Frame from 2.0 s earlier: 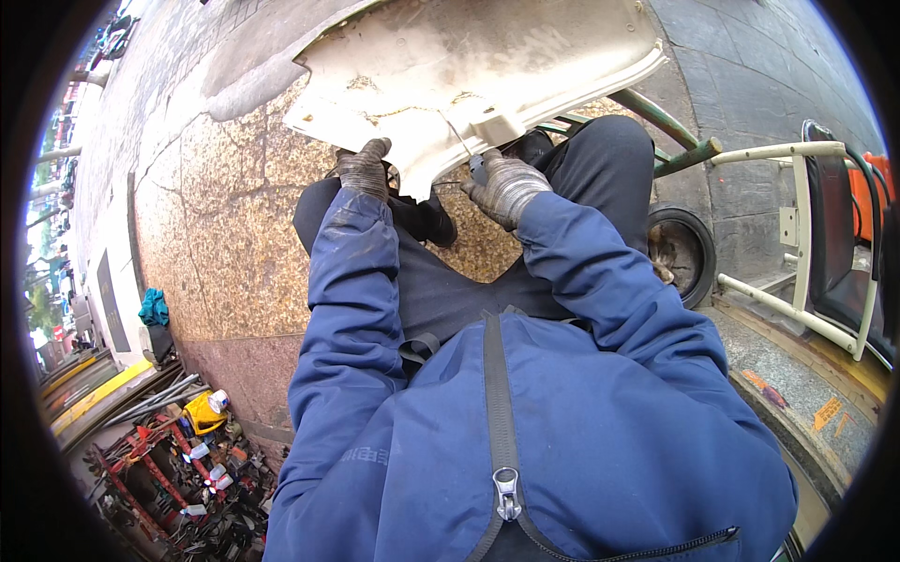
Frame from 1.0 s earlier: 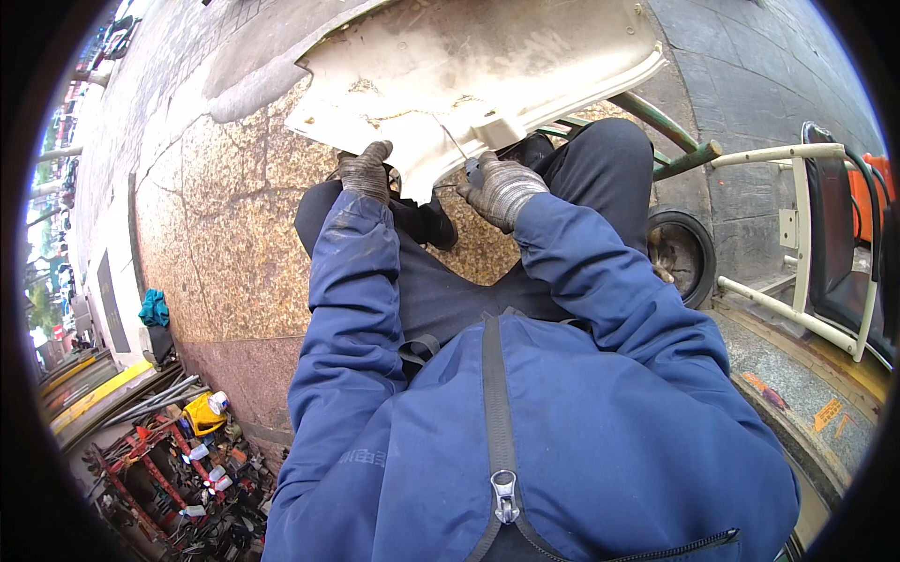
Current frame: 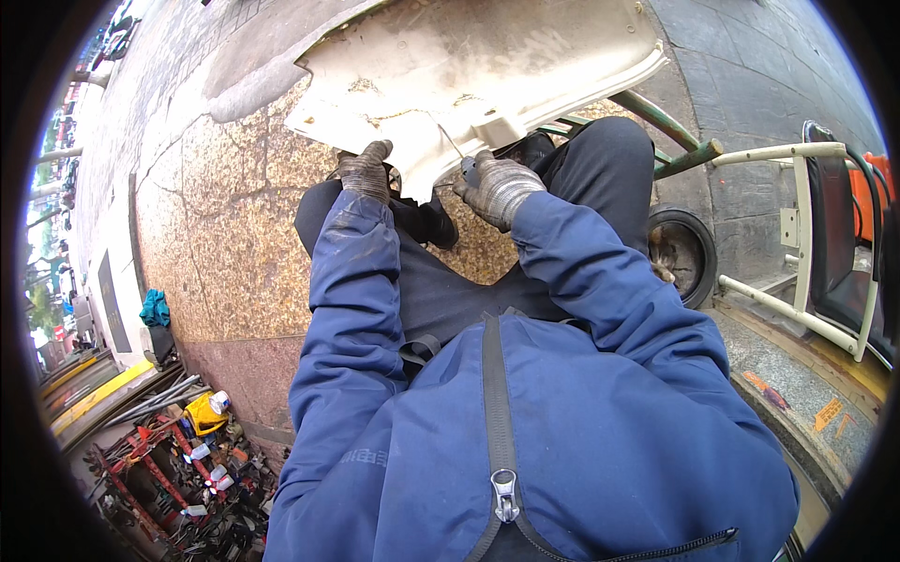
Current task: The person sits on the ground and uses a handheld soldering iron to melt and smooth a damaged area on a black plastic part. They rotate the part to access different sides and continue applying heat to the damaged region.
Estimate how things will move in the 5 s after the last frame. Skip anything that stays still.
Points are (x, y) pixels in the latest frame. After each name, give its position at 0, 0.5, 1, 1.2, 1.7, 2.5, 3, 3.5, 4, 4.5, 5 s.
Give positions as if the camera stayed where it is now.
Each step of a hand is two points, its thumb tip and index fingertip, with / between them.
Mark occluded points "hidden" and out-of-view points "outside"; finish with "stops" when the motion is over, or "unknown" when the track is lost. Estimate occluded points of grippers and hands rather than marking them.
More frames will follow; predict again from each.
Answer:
soldering iron: (467, 163) (467, 162) (467, 163) (466, 163) (466, 163) (464, 161) (461, 161) (456, 160) (448, 158) stops
right hand: (460, 183)/(487, 165) (460, 185)/(486, 163) (459, 185)/(485, 164) (456, 186)/(485, 164) (457, 186)/(485, 162) (459, 187)/(481, 166) (457, 187)/(481, 166) (451, 184)/(476, 164) (440, 185)/(468, 161) stops

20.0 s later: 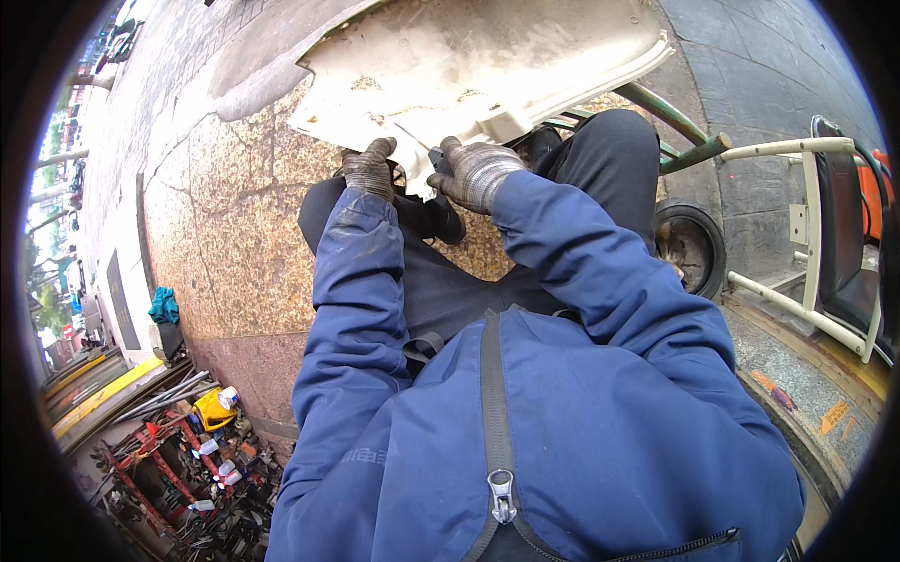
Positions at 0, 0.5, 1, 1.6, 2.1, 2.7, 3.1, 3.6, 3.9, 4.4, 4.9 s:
left hand: (388, 134)/(386, 140) (390, 142)/(374, 130) (391, 144)/(375, 133) (390, 143)/(371, 127) (390, 144)/(376, 133) (391, 144)/(378, 134) (390, 144)/(375, 132) (391, 143)/(375, 129) (390, 143)/(377, 129) (395, 147)/(383, 141) (394, 149)/(378, 140)

